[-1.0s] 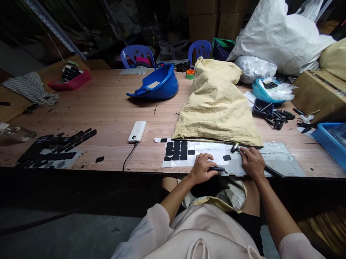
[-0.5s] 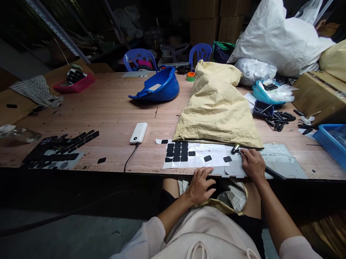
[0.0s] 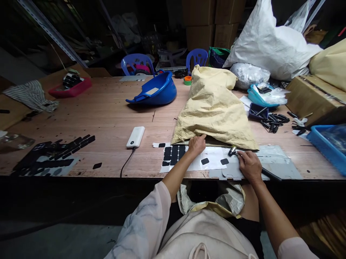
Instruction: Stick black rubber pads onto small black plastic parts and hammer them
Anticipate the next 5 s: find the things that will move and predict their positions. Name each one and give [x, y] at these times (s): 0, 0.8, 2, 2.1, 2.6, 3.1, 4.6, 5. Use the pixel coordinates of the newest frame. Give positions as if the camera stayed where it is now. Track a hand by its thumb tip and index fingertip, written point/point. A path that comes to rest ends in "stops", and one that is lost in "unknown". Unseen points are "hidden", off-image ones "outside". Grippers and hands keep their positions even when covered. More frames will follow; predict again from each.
small metal hammer with black handle: [246, 159] [246, 159] [246, 160] [245, 161] [226, 171] [233, 169] [247, 159] [247, 159]
left hand: [203, 140]/[205, 139] [204, 132]/[203, 131] [211, 163]/[211, 159] [213, 164]/[212, 160] [214, 164]/[212, 161] [213, 164]/[212, 161] [210, 163]/[211, 164] [202, 136]/[204, 126]
right hand: [239, 155]/[237, 152] [239, 155]/[237, 152] [239, 155]/[237, 151] [238, 156]/[235, 151] [220, 165]/[215, 157] [226, 161]/[222, 155] [240, 154]/[238, 152] [240, 155]/[238, 152]

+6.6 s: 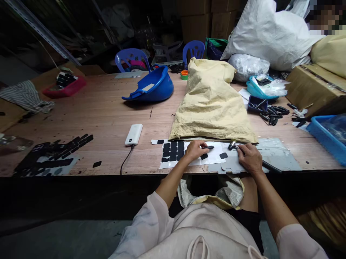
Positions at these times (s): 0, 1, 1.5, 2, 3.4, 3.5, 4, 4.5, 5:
small metal hammer with black handle: [246, 153] [223, 167] [233, 166] [244, 152] stops
small black plastic part: [207, 147] [209, 157] [211, 157] [211, 158] hidden hidden hidden hidden hidden
left hand: [207, 150]/[207, 148] [211, 160]/[211, 157] [211, 160]/[211, 157] [211, 161]/[211, 158] [295, 240]/[295, 230] [288, 226]/[283, 210] outside/[302, 244] [293, 248]/[281, 223] [194, 139]/[197, 137]
right hand: [238, 149]/[237, 146] [220, 161]/[215, 155] [227, 158]/[223, 152] [236, 148]/[233, 145] [283, 121]/[273, 124] [283, 123]/[272, 125] [288, 117]/[281, 123] [274, 112]/[271, 117] [240, 151]/[240, 148]

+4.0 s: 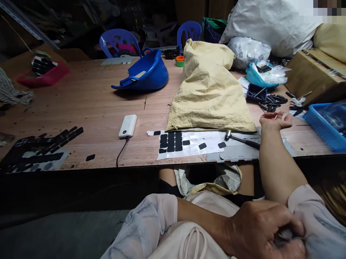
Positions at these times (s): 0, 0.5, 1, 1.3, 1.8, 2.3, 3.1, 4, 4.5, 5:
small metal hammer with black handle: [242, 140] [242, 140] [245, 142] [245, 141] [245, 141] [245, 140] [244, 143] [230, 151] [246, 143] [246, 141]
left hand: [299, 241]/[298, 223] [289, 226]/[278, 205] [192, 129]/[195, 127] [187, 123]/[192, 115] [184, 113]/[184, 120] [195, 119]/[192, 119] [209, 147]/[209, 144] stops
right hand: [288, 105]/[280, 111] [275, 99]/[271, 105] [238, 140]/[238, 137] [239, 139]/[239, 137] [239, 140]/[239, 138] [240, 140]/[239, 138] [240, 142]/[238, 140] [229, 152]/[221, 144] [242, 141]/[239, 137] [242, 140]/[241, 137]

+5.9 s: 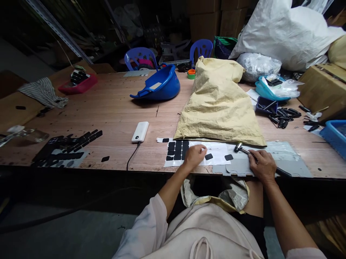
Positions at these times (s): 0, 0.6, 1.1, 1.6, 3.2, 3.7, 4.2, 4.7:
small metal hammer with black handle: [254, 155] [253, 156] [253, 156] [254, 156] [253, 156] [254, 156] [254, 156] [257, 164]
left hand: [205, 151]/[207, 150] [192, 134]/[191, 129] [192, 132]/[190, 134] [190, 124]/[191, 125] [208, 138]/[205, 142] [212, 148]/[209, 138] [200, 154]/[199, 151] [199, 159]/[199, 156]
right hand: [250, 154]/[249, 151] [250, 154]/[249, 151] [250, 154]/[249, 151] [250, 154]/[249, 151] [250, 154]/[249, 151] [250, 154]/[249, 151] [250, 154]/[249, 151] [253, 162]/[251, 160]

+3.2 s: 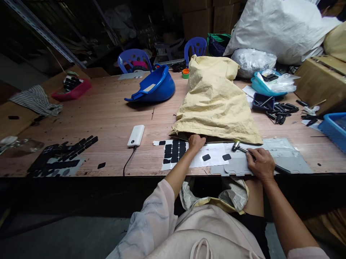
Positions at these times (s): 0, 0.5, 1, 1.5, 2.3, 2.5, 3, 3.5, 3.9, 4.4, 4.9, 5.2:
small metal hammer with black handle: [251, 154] [252, 154] [252, 155] [256, 162] [238, 169] [237, 170] [238, 172] [267, 155] stops
small black plastic part: hidden hidden [198, 152] [197, 158] [218, 158] [218, 158] [218, 157] [219, 158] [225, 175] hidden hidden hidden
small black plastic part: hidden hidden [197, 149] [197, 149] [197, 149] [197, 149] [197, 149] [197, 149] [197, 149] [197, 149] [196, 151] [220, 157]
left hand: [206, 138]/[203, 142] [210, 148]/[207, 138] [198, 155]/[196, 152] [197, 160]/[197, 157] [220, 161]/[219, 156] [220, 160]/[219, 157] [219, 160]/[219, 157] [219, 161]/[218, 157] [223, 178]/[221, 173] [214, 176]/[216, 174] [198, 152]/[197, 151] [218, 159]/[218, 156]
right hand: [248, 152]/[247, 150] [248, 152]/[247, 150] [248, 153]/[247, 149] [251, 160]/[250, 158] [234, 167]/[229, 159] [233, 169]/[226, 159] [235, 169]/[230, 160] [262, 151]/[261, 146] stops

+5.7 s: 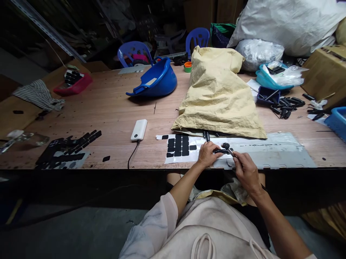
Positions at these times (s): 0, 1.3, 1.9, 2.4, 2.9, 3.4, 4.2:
small metal hammer with black handle: [238, 160] [267, 148] [266, 148] [265, 149] [266, 149] [262, 150] [240, 162]
small black plastic part: [208, 137] [208, 137] [208, 137] [207, 136] [220, 152] stops
left hand: [222, 154]/[221, 150] [220, 154]/[220, 150] [219, 187]/[218, 181] [210, 138]/[206, 141] [217, 153]/[216, 151] [219, 154]/[218, 150] [219, 153]/[219, 150]
right hand: [236, 158]/[231, 152] [261, 145]/[261, 140] [261, 145]/[260, 140] [260, 144]/[260, 140] [261, 145]/[260, 141] [257, 148]/[254, 142] [236, 160]/[231, 152]

